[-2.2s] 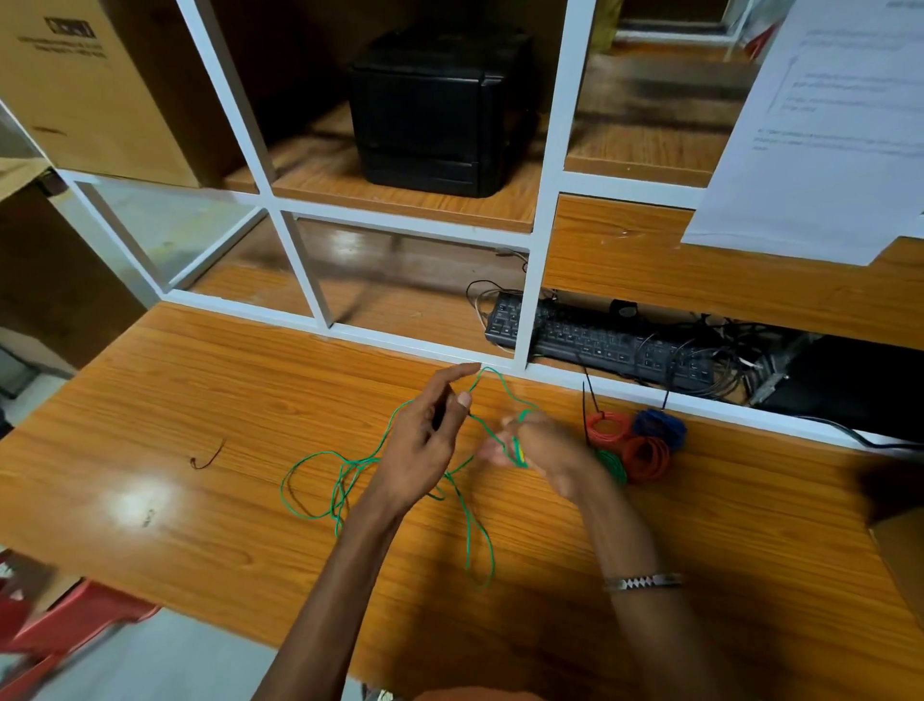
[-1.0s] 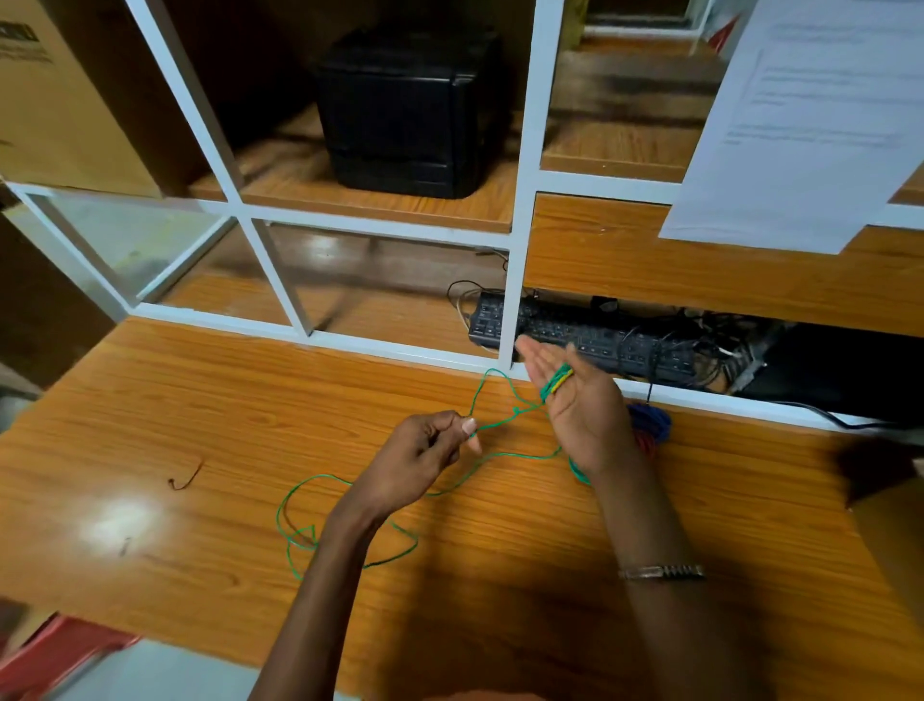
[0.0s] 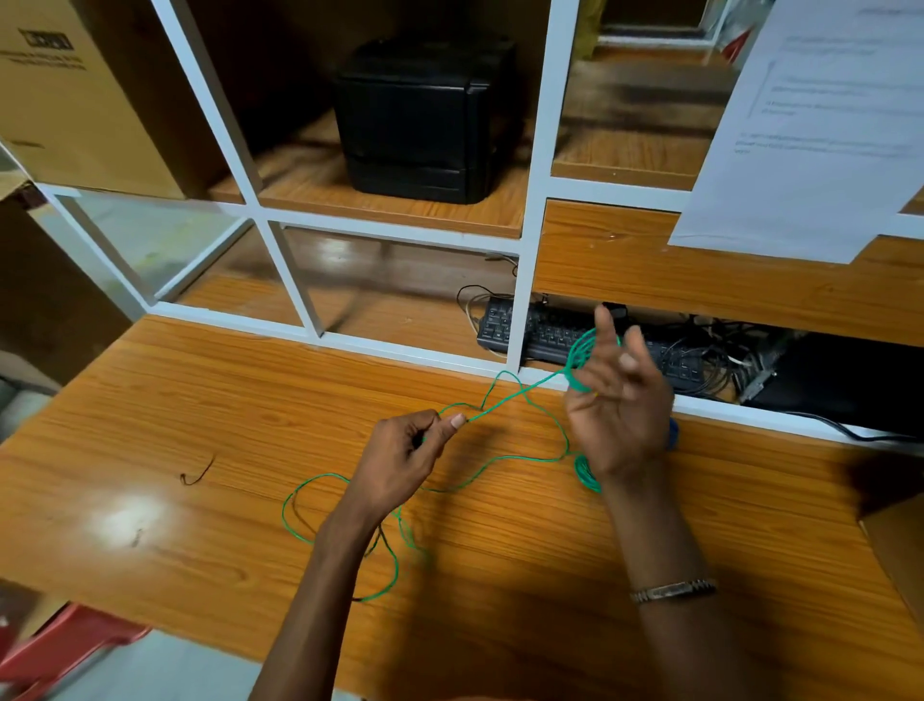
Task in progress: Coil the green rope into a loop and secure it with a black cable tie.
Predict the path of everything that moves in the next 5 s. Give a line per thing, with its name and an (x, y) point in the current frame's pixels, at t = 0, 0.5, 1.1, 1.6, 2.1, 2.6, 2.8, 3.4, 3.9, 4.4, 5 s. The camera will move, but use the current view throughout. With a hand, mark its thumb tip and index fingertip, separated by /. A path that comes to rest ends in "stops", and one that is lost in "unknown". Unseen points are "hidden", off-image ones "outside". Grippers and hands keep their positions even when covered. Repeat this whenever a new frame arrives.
green rope: (573, 367) (514, 456) (592, 372) (517, 459) (524, 420) (590, 399) (594, 395) (506, 438) (535, 388) (493, 455) (584, 354)
left hand: (459, 417)/(429, 455) (465, 401)/(449, 425) (439, 401)/(407, 440) (374, 359)/(403, 376) (398, 403)/(408, 424) (433, 399)/(424, 434) (438, 387)/(428, 424) (412, 367)/(413, 388) (477, 423)/(465, 445) (474, 434)/(455, 436) (477, 422)/(484, 421)
right hand: (611, 331)/(571, 320) (492, 396)/(479, 478) (627, 339)/(595, 320) (487, 414)/(493, 485) (525, 374)/(525, 441) (617, 375)/(598, 369) (597, 370)/(580, 368) (501, 379)/(463, 469) (539, 347)/(515, 347) (472, 391)/(459, 501) (609, 323)/(577, 305)

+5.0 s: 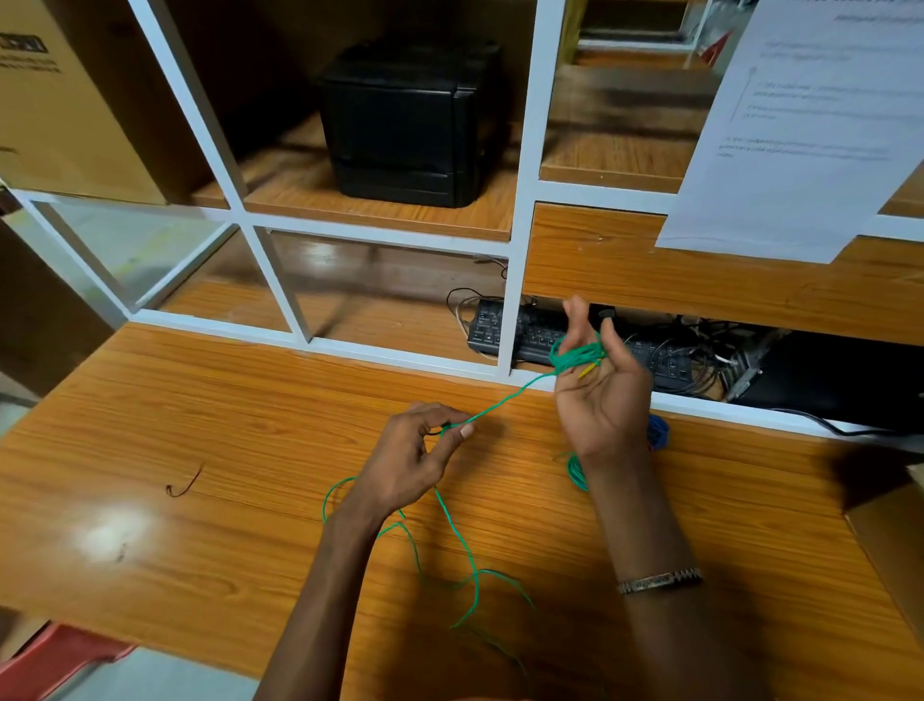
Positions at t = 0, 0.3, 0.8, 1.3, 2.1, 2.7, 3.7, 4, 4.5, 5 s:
green rope: (575, 357) (539, 378) (499, 478) (516, 411) (508, 473) (547, 374) (528, 447) (548, 362) (508, 472) (560, 367)
left hand: (469, 426)/(477, 425) (459, 406)/(471, 393) (383, 392)/(384, 376) (413, 393)/(417, 383) (463, 401)/(466, 416) (466, 412)/(465, 439) (467, 403)/(461, 442) (498, 417)/(469, 467) (489, 435)/(473, 435) (467, 405)/(446, 448)
right hand: (599, 325)/(567, 308) (514, 379)/(518, 390) (452, 461)/(478, 517) (526, 364)/(507, 403) (481, 411)/(467, 489) (575, 333)/(521, 325) (516, 381)/(482, 477) (563, 330)/(520, 324) (480, 408)/(467, 498) (597, 326)/(533, 318)

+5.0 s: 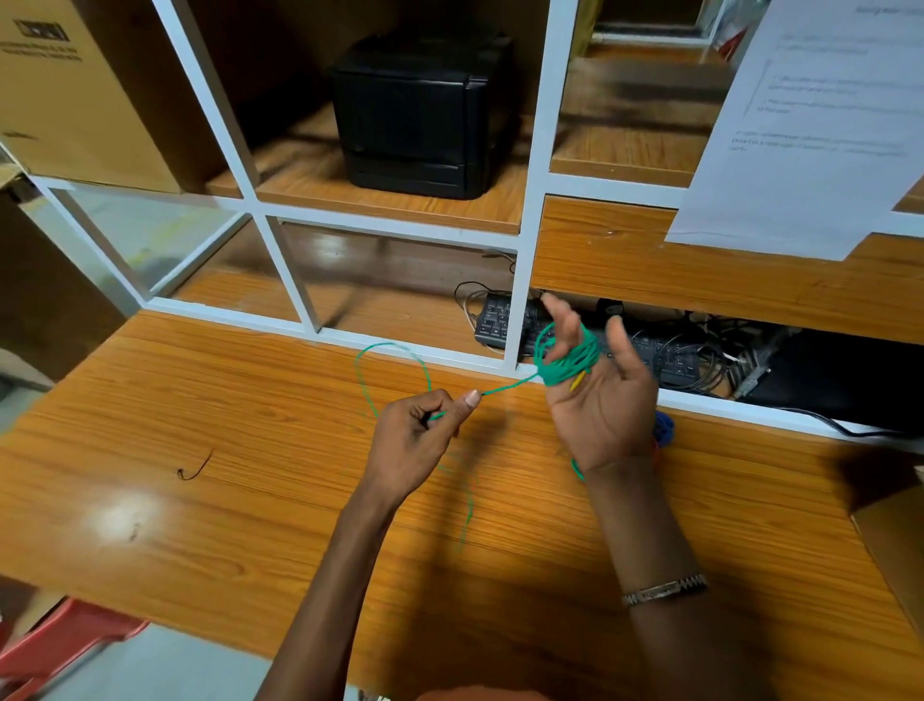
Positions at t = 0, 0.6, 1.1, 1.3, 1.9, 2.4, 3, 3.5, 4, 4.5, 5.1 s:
green rope: (566, 358) (514, 468) (583, 346) (562, 374) (512, 422) (529, 395) (528, 415) (547, 389) (505, 450) (581, 367) (506, 449)
left hand: (473, 394)/(451, 437) (498, 421)/(479, 421) (471, 396)/(447, 446) (490, 409)/(467, 446) (481, 392)/(485, 412) (494, 413)/(488, 417) (475, 393)/(480, 394) (486, 406)/(478, 417) (476, 395)/(476, 400) (510, 427)/(506, 449) (498, 435)/(481, 428)
right hand: (604, 319)/(540, 309) (490, 393)/(476, 493) (623, 303)/(548, 298) (533, 340)/(514, 350) (517, 353)/(460, 439) (526, 337)/(495, 359) (525, 357)/(483, 429) (574, 340)/(533, 349) (506, 371)/(460, 494) (622, 320)/(552, 327) (499, 377)/(464, 479)

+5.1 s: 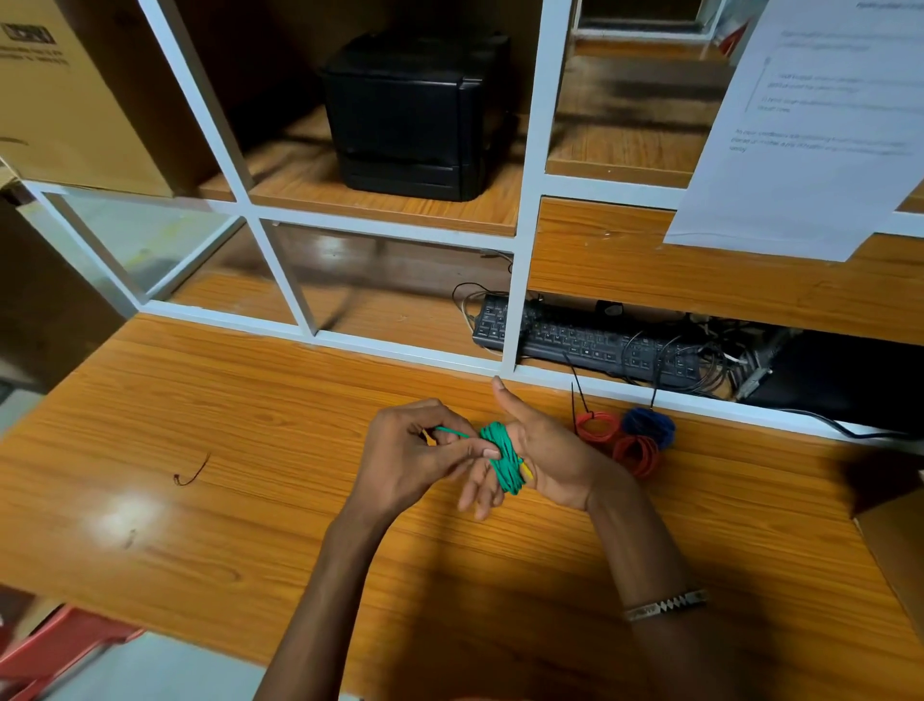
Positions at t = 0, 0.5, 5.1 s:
green rope: (501, 457) (492, 488) (403, 406)
left hand: (492, 443)/(476, 436) (469, 459)/(456, 468) unknown
right hand: (494, 383)/(459, 487) (461, 432)/(437, 513) (412, 363)/(388, 374)

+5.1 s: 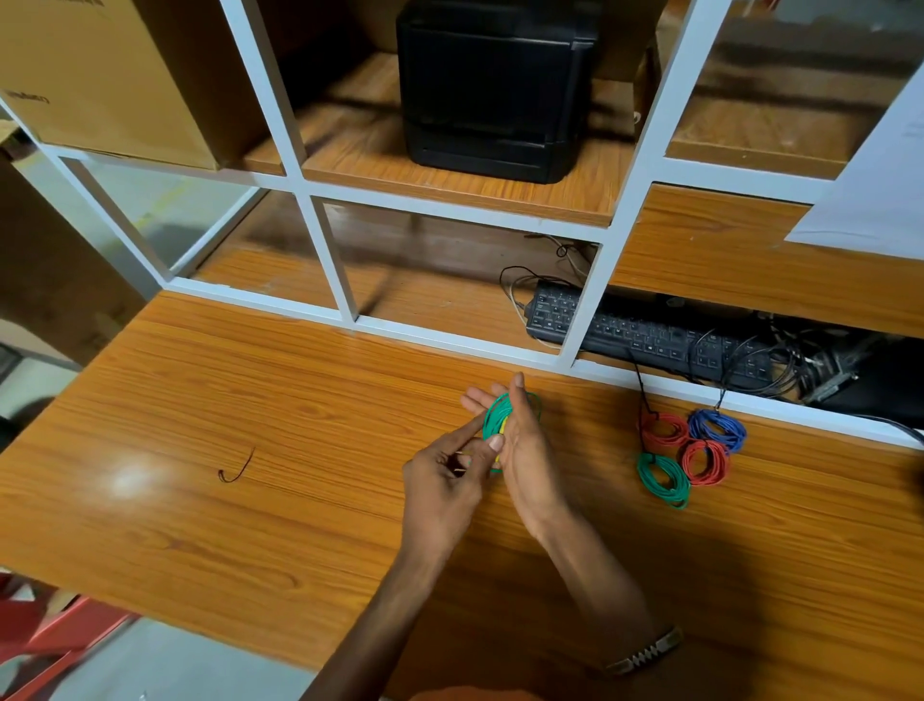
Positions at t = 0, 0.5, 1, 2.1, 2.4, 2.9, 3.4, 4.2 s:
green rope: (497, 422) (504, 428) (512, 434) (479, 477) (472, 484) (454, 470) (442, 461) (508, 433)

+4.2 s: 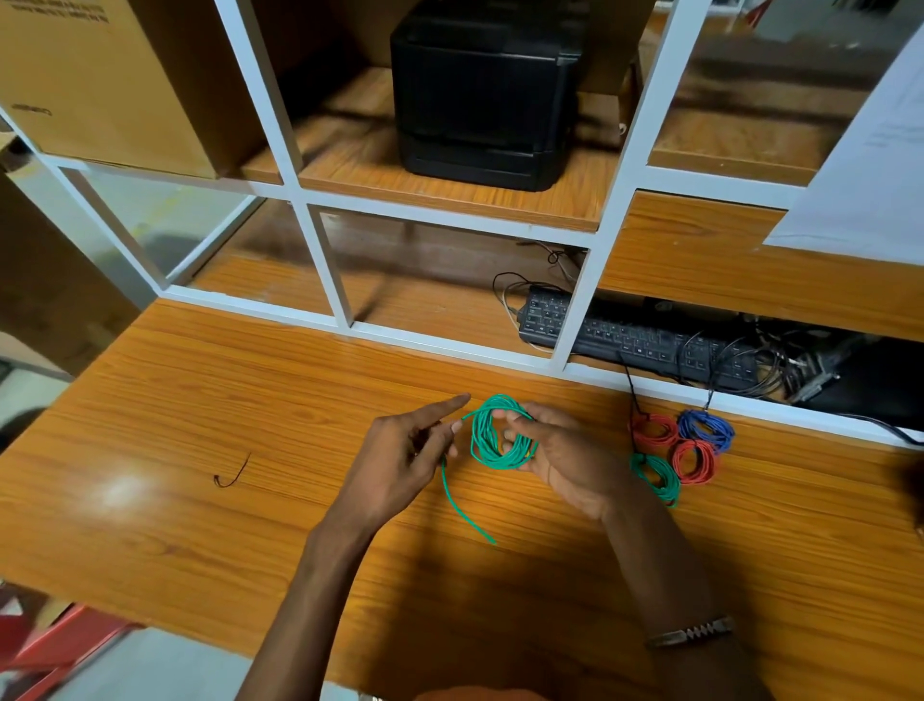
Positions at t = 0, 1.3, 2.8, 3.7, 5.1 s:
green rope: (501, 432) (461, 422) (279, 486) (143, 536) (415, 394)
black cable tie: (234, 478) (234, 478) (234, 478) (229, 495) (414, 420)
left hand: (457, 424)/(470, 397) (485, 455)/(451, 479) (260, 464)/(282, 449) (99, 526)/(128, 516) (394, 391)/(400, 365)
right hand: (503, 418)/(486, 414) (467, 417)/(447, 407) (273, 470)/(288, 458) (237, 484)/(241, 485) (419, 420)/(418, 417)

